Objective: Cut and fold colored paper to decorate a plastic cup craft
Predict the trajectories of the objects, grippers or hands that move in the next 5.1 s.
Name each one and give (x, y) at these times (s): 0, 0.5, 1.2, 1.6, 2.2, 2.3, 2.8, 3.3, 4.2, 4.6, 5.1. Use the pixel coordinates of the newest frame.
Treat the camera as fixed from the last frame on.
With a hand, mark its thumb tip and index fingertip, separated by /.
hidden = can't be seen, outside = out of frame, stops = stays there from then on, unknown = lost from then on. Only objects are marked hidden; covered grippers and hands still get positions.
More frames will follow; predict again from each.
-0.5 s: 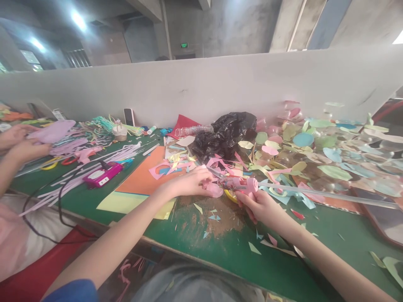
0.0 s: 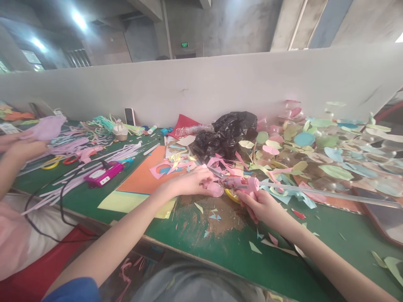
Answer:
pink hot glue gun: (246, 185) (247, 186) (250, 186) (252, 187) (254, 186) (254, 186) (262, 182) (265, 187) (268, 194) stops
left hand: (215, 194)/(211, 187) (216, 194)/(210, 187) (217, 194)/(208, 188) (216, 194)/(208, 188) (216, 194)/(209, 188) (216, 194)/(210, 187) (217, 194)/(209, 187) (207, 189)/(204, 181) (169, 155)/(167, 156) (172, 148)/(168, 149) (183, 136)/(177, 133)
right hand: (236, 192)/(249, 214) (236, 193)/(255, 217) (239, 194)/(259, 220) (240, 194)/(261, 219) (242, 194)/(264, 217) (242, 194)/(263, 217) (247, 188)/(269, 214) unknown

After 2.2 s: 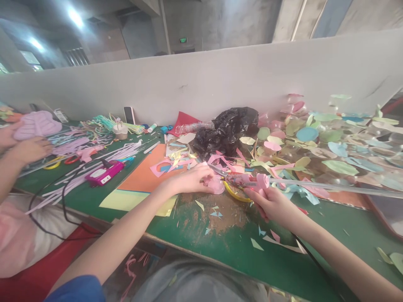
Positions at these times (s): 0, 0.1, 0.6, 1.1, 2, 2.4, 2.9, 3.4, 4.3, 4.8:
pink hot glue gun: (256, 183) (256, 183) (263, 178) (266, 184) (270, 190) stops
small clear plastic cup: hidden hidden hidden hidden hidden hidden hidden (181, 129) (219, 167) (218, 167)
left hand: (217, 191)/(210, 185) (216, 191)/(210, 185) (217, 191)/(210, 185) (208, 186)/(205, 179) (169, 153)/(167, 154) (172, 146)/(168, 147) (183, 133)/(177, 131) (185, 130)/(183, 128) (210, 171)/(216, 169) (209, 174)/(214, 174)
right hand: (243, 191)/(265, 214) (243, 191)/(265, 213) (249, 185)/(271, 211) unknown

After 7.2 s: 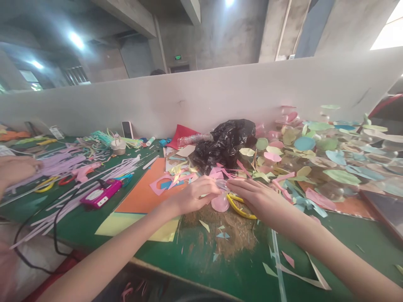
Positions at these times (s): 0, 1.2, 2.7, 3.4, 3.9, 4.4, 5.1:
left hand: (216, 197)/(220, 199) (216, 197)/(219, 199) (210, 194)/(213, 196) (209, 194)/(213, 196) (209, 193)/(213, 196) (181, 159)/(184, 159) (168, 167)/(169, 169)
right hand: (247, 197)/(225, 189) (246, 200)/(225, 189) (249, 201)/(225, 189) (250, 201)/(225, 190) (250, 201)/(225, 190) (253, 200)/(229, 184) (249, 197)/(236, 190)

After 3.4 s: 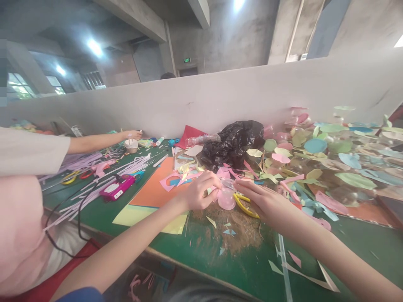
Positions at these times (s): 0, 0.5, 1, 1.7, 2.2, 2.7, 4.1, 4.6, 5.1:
pale yellow paper sheet: (147, 219) (147, 219) (147, 219) (147, 219) (147, 219) (147, 219) (147, 219) (157, 216) (161, 212)
left hand: (217, 190)/(220, 193) (216, 189)/(220, 193) (190, 158)/(193, 158) (176, 165)/(178, 167) (177, 165)/(178, 167) (171, 167)/(169, 165) (181, 177)/(182, 174) (186, 224)/(180, 227) (172, 207)/(172, 217)
right hand: (256, 200)/(232, 187) (257, 199)/(232, 187) (260, 199)/(236, 182) (255, 195)/(243, 188) (254, 193)/(269, 209) (253, 195)/(267, 211) (254, 196)/(269, 214) stops

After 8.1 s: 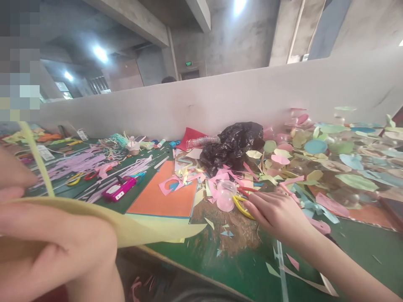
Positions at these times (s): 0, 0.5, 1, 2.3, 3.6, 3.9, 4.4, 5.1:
pale yellow paper sheet: hidden hidden (172, 232) (207, 222) (202, 182) (209, 176) (219, 174) (204, 170)
right hand: (247, 202)/(256, 212) (232, 238)/(226, 217) (262, 230)/(231, 247) (252, 203)/(265, 216) (265, 206)/(240, 199) (249, 209)/(239, 196) (260, 205)/(242, 199) (264, 201)/(233, 194)

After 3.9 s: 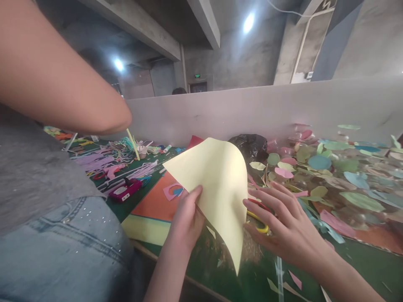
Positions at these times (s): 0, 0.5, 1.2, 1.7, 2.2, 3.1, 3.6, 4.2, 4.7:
pale yellow paper sheet: (213, 183) (223, 182) (209, 177) (215, 179) (221, 165) (232, 170) (234, 180) (233, 183) (233, 185)
left hand: (204, 185)/(201, 173) (204, 181)/(201, 173) (186, 176)/(186, 170) (187, 176)/(186, 166) (198, 181)/(195, 165) (222, 186)/(215, 177) (220, 185)/(208, 172) (217, 186)/(208, 174) (215, 186)/(206, 173)
right hand: (251, 218)/(242, 204) (261, 215)/(244, 207) (266, 211)/(236, 203) (254, 210)/(244, 207) (273, 188)/(267, 196) (276, 183)/(265, 175) (272, 186)/(257, 195) (271, 188)/(253, 192) (269, 188)/(253, 196)

